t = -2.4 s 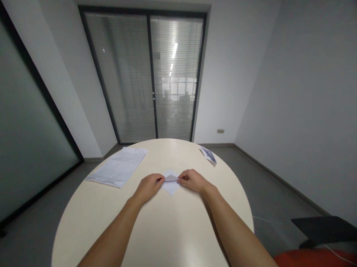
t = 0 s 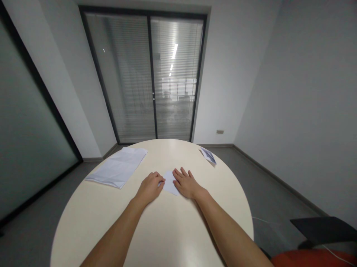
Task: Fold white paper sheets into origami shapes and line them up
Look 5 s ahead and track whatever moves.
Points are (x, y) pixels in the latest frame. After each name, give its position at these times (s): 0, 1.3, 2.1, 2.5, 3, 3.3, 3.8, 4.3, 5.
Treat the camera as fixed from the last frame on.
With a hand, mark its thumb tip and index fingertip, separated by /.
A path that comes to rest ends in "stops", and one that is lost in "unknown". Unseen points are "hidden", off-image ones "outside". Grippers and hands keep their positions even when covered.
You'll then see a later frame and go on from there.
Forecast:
white paper origami boat: (170, 182) (167, 182) (171, 180) (172, 180) (172, 180) (172, 181) (171, 176) (171, 174) (172, 178)
left hand: (163, 182)/(165, 182) (162, 181)/(166, 178) (169, 188)/(170, 179) (169, 189)/(169, 179) (168, 191)/(169, 179) (167, 192)/(169, 179) (162, 182)/(166, 178) (160, 173)/(162, 173) (159, 176)/(165, 174)
right hand: (174, 182)/(172, 172) (166, 190)/(164, 175) (180, 175)/(180, 174) (182, 172)/(178, 171) (183, 176)/(177, 171) (181, 176)/(177, 173) (182, 172)/(179, 172) stops

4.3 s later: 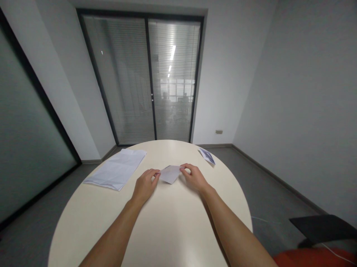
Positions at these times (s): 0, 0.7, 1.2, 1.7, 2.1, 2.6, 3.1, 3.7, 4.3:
white paper origami boat: (170, 174) (171, 179) (172, 179) (172, 181) (171, 181) (169, 177) (168, 178) (168, 177) (168, 175)
left hand: (159, 174)/(161, 173) (158, 176)/(164, 175) (157, 180)/(166, 175) (162, 179)/(165, 178) (163, 179)/(165, 179) (163, 176)/(165, 176) (164, 178)/(166, 178) (164, 176)/(165, 177) (159, 174)/(161, 175)
right hand: (181, 169)/(179, 169) (181, 171)/(177, 170) (182, 171)/(177, 170) (179, 173)/(177, 171) (176, 175)/(175, 171) (173, 173)/(173, 173) (170, 177)/(169, 177) (171, 176)/(169, 175) (178, 172)/(173, 170)

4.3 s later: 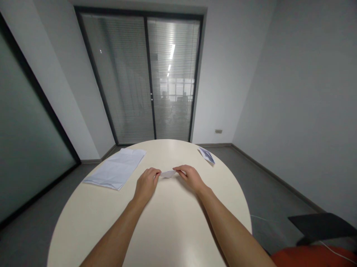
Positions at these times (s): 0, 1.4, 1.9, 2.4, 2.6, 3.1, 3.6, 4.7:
right hand: (178, 172)/(172, 170) (175, 171)/(173, 161) (174, 171)/(170, 166) (172, 179)/(167, 177) (171, 182)/(166, 179) (171, 184)/(166, 182) (169, 186)/(165, 183) (172, 179)/(171, 165)

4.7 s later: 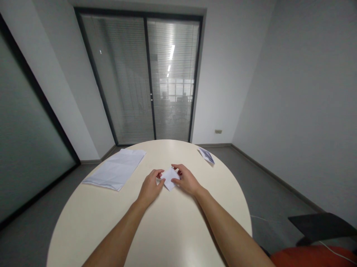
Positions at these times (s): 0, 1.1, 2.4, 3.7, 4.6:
left hand: (163, 179)/(164, 172) (166, 175)/(167, 174) (157, 171)/(158, 170) (156, 172)/(158, 170) (166, 179)/(168, 175)
right hand: (173, 180)/(171, 166) (170, 174)/(168, 175) (176, 170)/(175, 170) (172, 182)/(171, 167) (172, 178)/(170, 177)

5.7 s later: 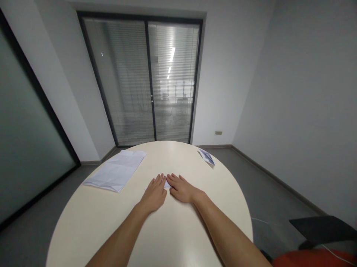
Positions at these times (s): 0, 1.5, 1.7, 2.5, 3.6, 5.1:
white paper origami boat: (167, 183) hidden (192, 153) (199, 158) stops
white paper sheet: (116, 171) (116, 171) (116, 171) (117, 169) (117, 167) (168, 189)
left hand: (163, 189)/(166, 178) (160, 183)/(160, 174) (158, 181)/(158, 172) (128, 177)/(127, 178) (128, 176)/(126, 179) (164, 187)/(163, 178)

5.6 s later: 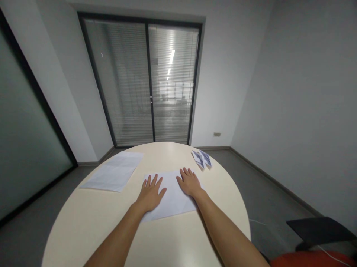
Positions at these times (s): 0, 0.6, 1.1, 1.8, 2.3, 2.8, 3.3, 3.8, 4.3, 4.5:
white paper sheet: (171, 194) (167, 187) (170, 187) (168, 185) (168, 182) (168, 188) (169, 188) (165, 183) stops
left hand: (165, 189)/(162, 179) (158, 183)/(156, 175) (165, 186)/(161, 177) (156, 183)/(156, 175) (156, 182)/(156, 175) (159, 186)/(159, 177) (159, 186)/(158, 177) (156, 184)/(151, 175) (155, 180)/(151, 175) (156, 182)/(151, 180)
right hand: (177, 177)/(181, 170) (171, 181)/(173, 172) (176, 179)/(177, 172) (175, 179)/(178, 171) (166, 181)/(169, 172) (173, 175)/(175, 167) (179, 174)/(182, 167) (173, 178)/(177, 170) (166, 183)/(171, 173) (171, 180)/(174, 173)

